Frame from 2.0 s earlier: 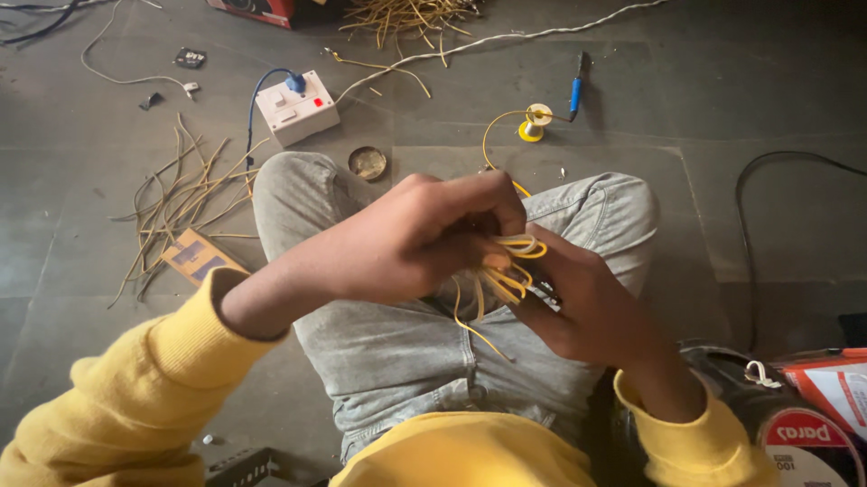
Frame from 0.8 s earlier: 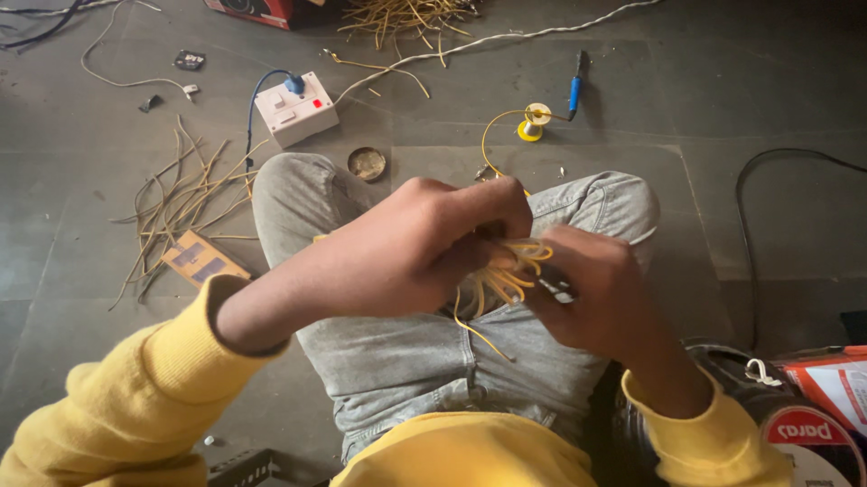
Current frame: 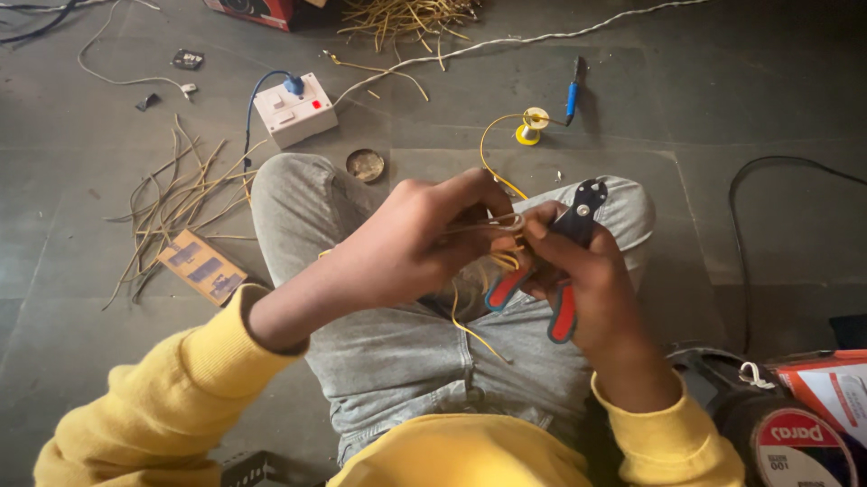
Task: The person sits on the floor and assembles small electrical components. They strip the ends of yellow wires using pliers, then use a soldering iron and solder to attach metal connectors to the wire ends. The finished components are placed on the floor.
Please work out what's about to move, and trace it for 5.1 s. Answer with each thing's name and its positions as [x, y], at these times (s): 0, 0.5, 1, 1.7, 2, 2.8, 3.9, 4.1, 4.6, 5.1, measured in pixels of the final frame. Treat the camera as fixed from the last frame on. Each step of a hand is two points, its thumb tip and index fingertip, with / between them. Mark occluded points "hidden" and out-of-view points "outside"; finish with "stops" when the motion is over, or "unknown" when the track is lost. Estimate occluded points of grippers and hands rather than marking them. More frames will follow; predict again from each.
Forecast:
red-handled wire stripper pliers: [569, 237] [572, 293] [571, 294] [571, 297] [568, 287] [527, 245] [531, 244] [532, 249] [563, 216] [571, 81]
bundle of yellow and white wires: [499, 243] [519, 289] [521, 290] [517, 286] [514, 274] [335, 208] [330, 219] [329, 221] [414, 262] [459, 194]
left hand: [507, 241]/[504, 213] [496, 292]/[525, 271] [516, 298]/[543, 277] [514, 292]/[528, 268] [516, 282]/[531, 259] [480, 241]/[484, 224] [481, 243]/[494, 232] [487, 243]/[486, 238] [510, 199]/[514, 195] [515, 72]/[500, 86]
right hand: [542, 222]/[524, 235] [537, 303]/[522, 275] [547, 310]/[519, 266] [525, 318]/[523, 281] [532, 299]/[542, 270] [500, 255]/[501, 227] [512, 250]/[512, 235] [502, 260]/[508, 236] [519, 242]/[529, 188] [525, 83]/[521, 76]

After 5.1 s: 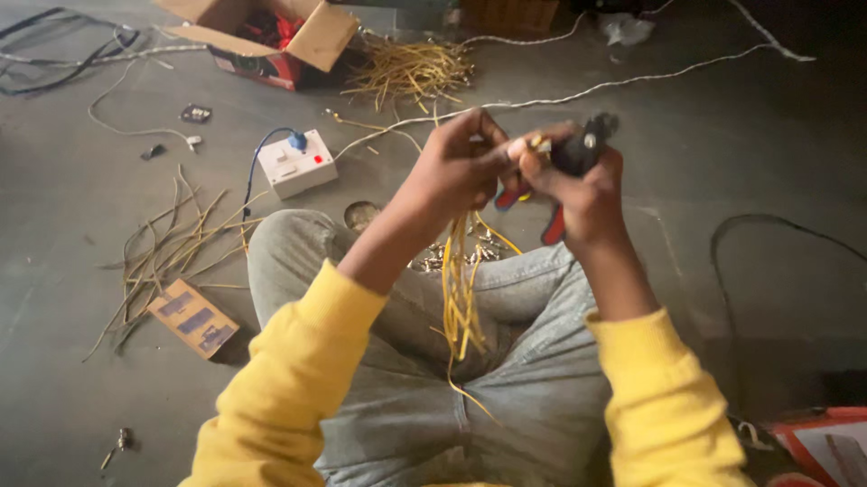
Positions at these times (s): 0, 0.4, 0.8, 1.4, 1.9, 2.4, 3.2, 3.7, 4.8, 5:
red-handled wire stripper pliers: [572, 157] [516, 98] [559, 118] [437, 190] [431, 181] [434, 178] [431, 171] [435, 175] [443, 173] [444, 174]
bundle of yellow and white wires: [461, 257] [444, 168] [486, 137] [410, 129] [407, 120] [403, 116] [400, 115] [401, 112] [398, 107] [400, 104]
left hand: [517, 144]/[502, 154] [467, 107]/[466, 117] [466, 147]/[467, 171] [384, 90]/[399, 103] [379, 77]/[391, 98] [387, 81]/[396, 99] [388, 80]/[395, 102] [391, 81]/[396, 101] [391, 75]/[391, 100] [395, 71]/[395, 98]
right hand: [527, 157]/[523, 148] [488, 94]/[494, 93] [545, 96]/[544, 98] [424, 195]/[425, 195] [419, 183]/[419, 177] [418, 178]/[415, 177] [407, 175]/[411, 174] [407, 177]/[419, 184] [423, 181]/[430, 172] [422, 181]/[432, 176]

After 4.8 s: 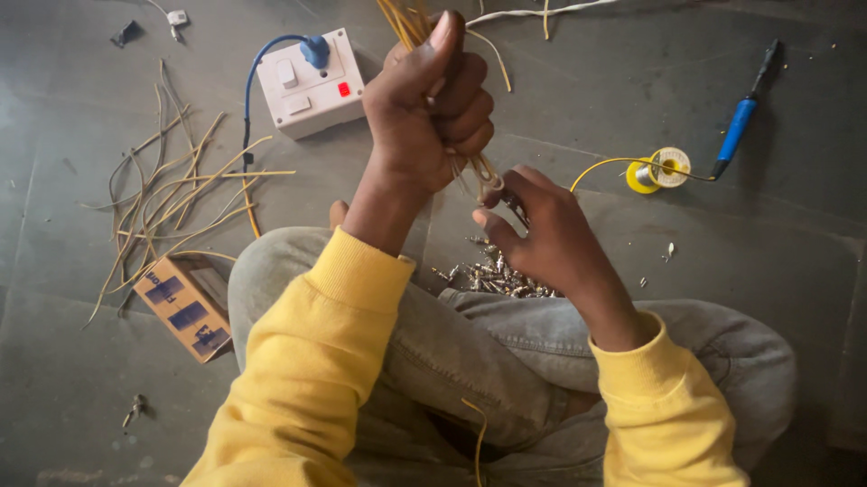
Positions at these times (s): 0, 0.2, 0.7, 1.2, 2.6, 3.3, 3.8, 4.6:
left hand: [434, 20]/[430, 76] [443, 18]/[438, 77] [454, 27]/[445, 68] [448, 21]/[437, 82] [499, 56]/[456, 90] [417, 9]/[420, 80] [484, 41]/[467, 87] [412, 9]/[420, 91]
right hand: [479, 216]/[493, 199] [477, 214]/[495, 202] [465, 217]/[501, 212] [465, 210]/[508, 206] [461, 217]/[495, 215] [464, 214]/[491, 200] [461, 211]/[490, 205] [471, 196]/[514, 204]

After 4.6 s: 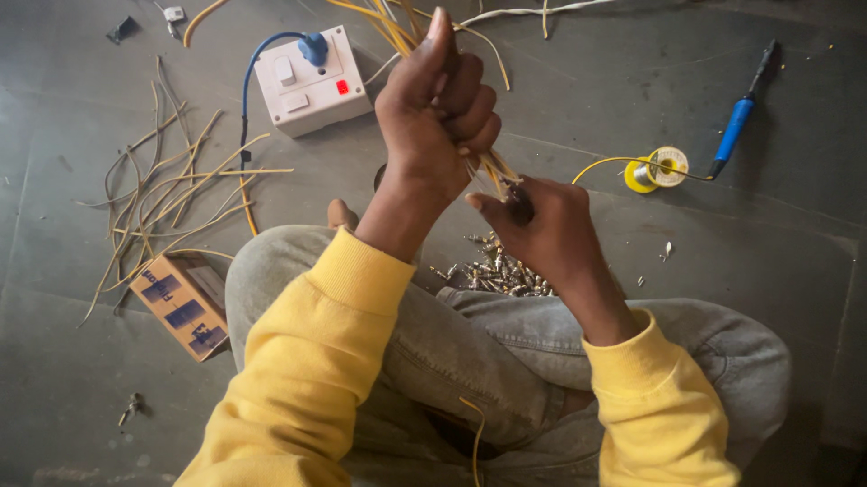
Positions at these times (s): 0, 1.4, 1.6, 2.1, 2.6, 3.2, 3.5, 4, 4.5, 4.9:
red-handled wire stripper pliers: [518, 203] [517, 206] [515, 208] [516, 213] [518, 201] [513, 195] [587, 166] [646, 144] [765, 148] [749, 136]
bundle of yellow and white wires: [440, 95] [434, 93] [436, 97] [439, 99] [450, 97] [436, 90] [482, 72] [614, 140] [680, 157] [685, 159]
left hand: [423, 14]/[428, 95] [423, 20]/[431, 86] [430, 17]/[432, 86] [423, 21]/[430, 86] [445, 17]/[446, 87] [423, 13]/[428, 81] [503, 59]/[481, 114] [583, 208]/[554, 208] [606, 193]/[587, 232] [536, 263]/[547, 243]
right hand: [475, 200]/[517, 208] [471, 205]/[497, 195] [471, 206]/[498, 198] [470, 204]/[495, 202] [470, 199]/[496, 190] [488, 199]/[514, 196] [549, 149]/[552, 160] [611, 122]/[599, 140] [849, 79]/[782, 125] [817, 99]/[791, 140]

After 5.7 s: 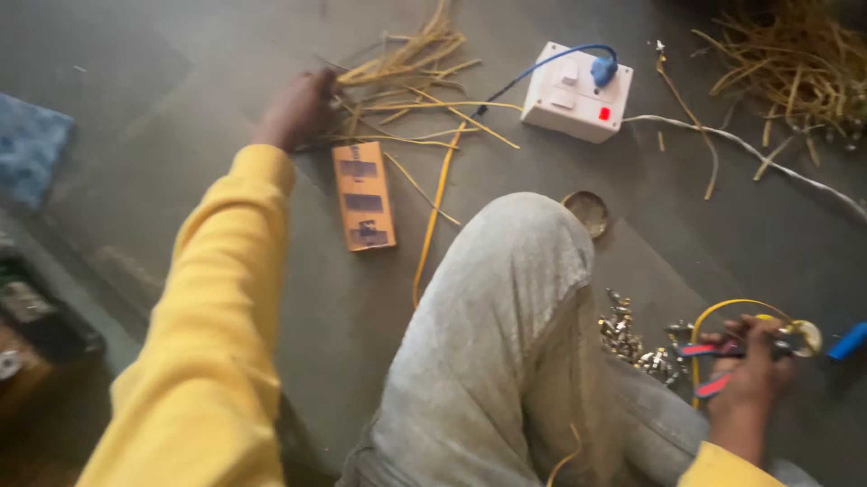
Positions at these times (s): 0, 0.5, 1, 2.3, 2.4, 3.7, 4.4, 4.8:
red-handled wire stripper pliers: [738, 352] [738, 359] [722, 342] [832, 336] [834, 335] [783, 321] [786, 325] [793, 328]
bundle of yellow and white wires: [393, 65] [380, 57] [379, 83] stops
short yellow and white wire pair: hidden hidden hidden [804, 234] [803, 234] [804, 235] [836, 228] [841, 238]
left hand: [340, 100]/[334, 85] [318, 56]/[322, 63] outside [792, 283]/[792, 268] [792, 285]/[794, 271] [806, 271]/[796, 252] [825, 291]/[831, 272] [821, 296]/[832, 274]
right hand: [775, 317]/[753, 321] [722, 330]/[728, 326] [713, 328]/[705, 330] [796, 308]/[779, 305] [797, 307]/[781, 305] [765, 311]/[780, 320] [771, 311]/[783, 329] [777, 314]/[788, 331]

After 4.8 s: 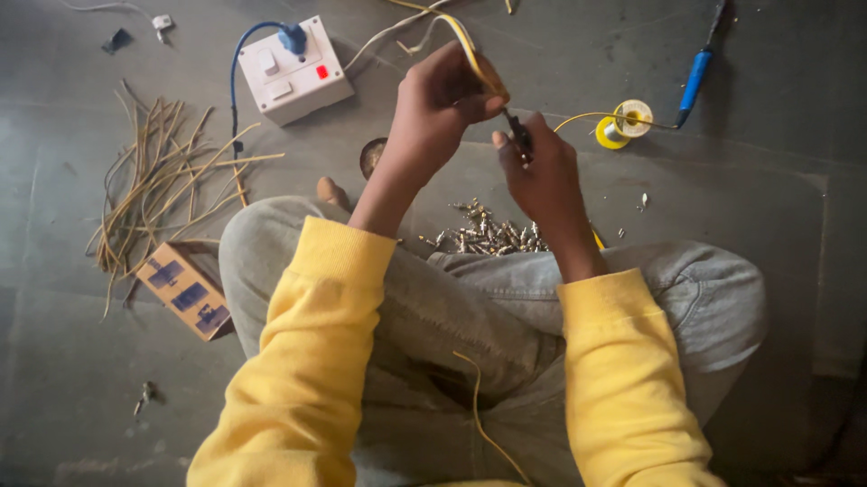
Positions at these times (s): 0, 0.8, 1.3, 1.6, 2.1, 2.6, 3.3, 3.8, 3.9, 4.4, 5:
red-handled wire stripper pliers: [520, 137] [520, 133] [520, 134] [518, 133] [520, 130] [523, 127] [521, 126] [524, 119] [535, 116] [559, 106] [545, 130]
short yellow and white wire pair: [466, 43] [468, 50] [467, 51] [470, 48] [475, 49] [481, 55] [482, 59] [476, 51] [469, 47] [501, 80] [507, 121]
left hand: [498, 102]/[489, 78] [496, 90]/[494, 78] [496, 92]/[494, 83] [494, 92]/[497, 81] [500, 92]/[504, 82] [498, 87]/[501, 85] [497, 84]/[493, 83] [494, 79]/[496, 74] [489, 77]/[489, 66] [499, 92]/[486, 89] [507, 126]/[512, 122]
right hand: [499, 135]/[522, 141] [498, 133]/[522, 139] [498, 136]/[521, 136] [495, 130]/[520, 134] [499, 130]/[520, 135] [501, 131]/[521, 129] [498, 127]/[518, 127] [511, 122]/[518, 117] [511, 120]/[515, 115] [526, 106]/[524, 108] [517, 130]/[523, 127]

